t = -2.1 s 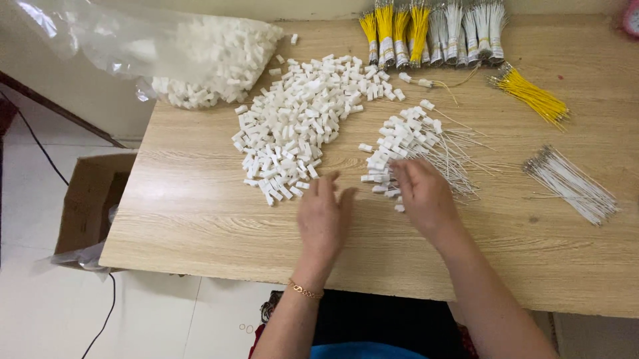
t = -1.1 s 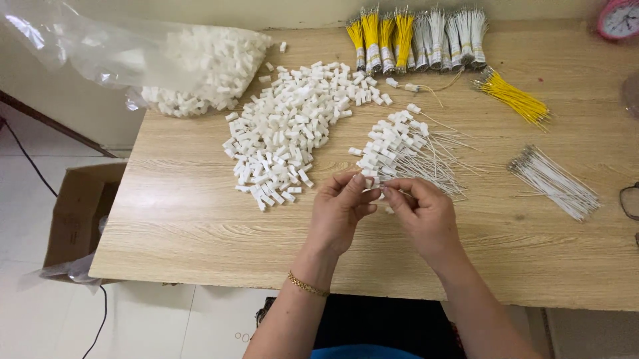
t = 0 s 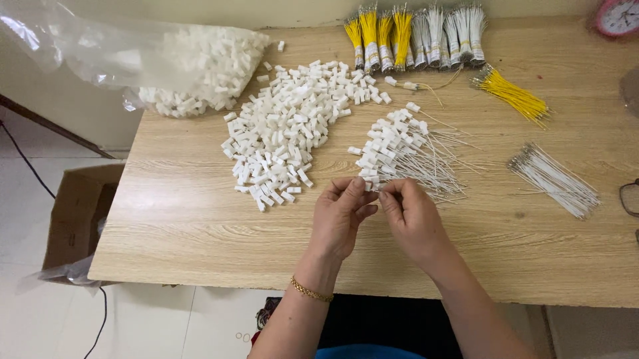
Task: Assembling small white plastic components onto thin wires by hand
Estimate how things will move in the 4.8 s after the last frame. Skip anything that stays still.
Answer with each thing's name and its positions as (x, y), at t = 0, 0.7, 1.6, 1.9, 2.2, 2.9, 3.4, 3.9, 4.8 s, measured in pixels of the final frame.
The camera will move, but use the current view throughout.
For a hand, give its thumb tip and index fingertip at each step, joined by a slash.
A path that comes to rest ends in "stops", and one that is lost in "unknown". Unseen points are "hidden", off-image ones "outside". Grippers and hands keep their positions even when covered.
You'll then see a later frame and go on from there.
thin white wire: hidden hidden hidden hidden hidden hidden hidden (382, 196) (377, 178)
left hand: (361, 177)/(357, 183) (361, 181)/(356, 187) (372, 204)/(359, 182) (371, 237)/(372, 226) (382, 249)/(385, 238) (308, 194)/(307, 183) (361, 195)/(364, 172) (301, 179)/(304, 174) (357, 177)/(360, 172)
right hand: (382, 194)/(386, 192) (376, 192)/(379, 196) (407, 149)/(410, 148) (508, 162)/(514, 150) (531, 195)/(537, 185) (548, 167)/(545, 159) (374, 208)/(367, 202) (387, 197)/(381, 197) (380, 178)/(374, 175)

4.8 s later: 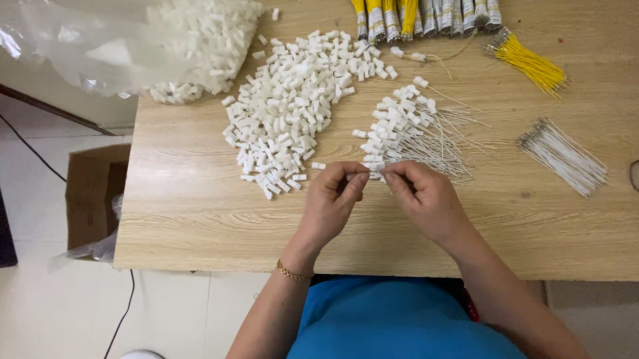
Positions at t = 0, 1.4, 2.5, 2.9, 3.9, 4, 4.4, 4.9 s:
thin white wire: (385, 177) (400, 182) (397, 191) (394, 190) (394, 180) (394, 179) hidden hidden
small white plastic connector: (318, 166) (318, 166) (318, 166) (318, 166) (318, 166) (318, 166) (330, 160) (345, 153)
left hand: (365, 175)/(367, 169) (348, 158)/(366, 167) (351, 162)/(367, 170) (360, 167)/(370, 174) (360, 162)/(372, 169) (359, 161)/(371, 168) (333, 156)/(332, 146) (343, 162)/(345, 149)
right hand: (388, 177)/(383, 173) (387, 182)/(388, 176) (389, 190)/(391, 188) (383, 188)/(385, 187) (382, 175)/(385, 177) (384, 172)/(386, 175) (408, 129)/(409, 135) (415, 139)/(415, 137)

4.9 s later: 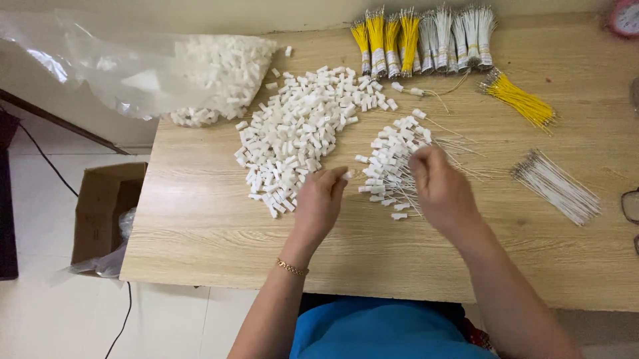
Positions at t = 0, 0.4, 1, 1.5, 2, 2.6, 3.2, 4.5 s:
small white plastic connector: (347, 176) (372, 181) (367, 178) (368, 182) (373, 182) (373, 179) (381, 181) (385, 179)
left hand: (345, 183)/(347, 172) (372, 192)/(375, 175) (361, 182)/(366, 170) (364, 187)/(365, 173) (367, 184)/(370, 168) (365, 178)/(365, 169) (372, 179)/(371, 170) (378, 178)/(376, 173)
right hand: (411, 164)/(411, 162) (382, 184)/(378, 180) (397, 179)/(394, 180) (394, 187)/(396, 190) (393, 192)/(393, 200) (394, 184)/(392, 190) (395, 191)/(395, 190) (398, 188)/(397, 186)

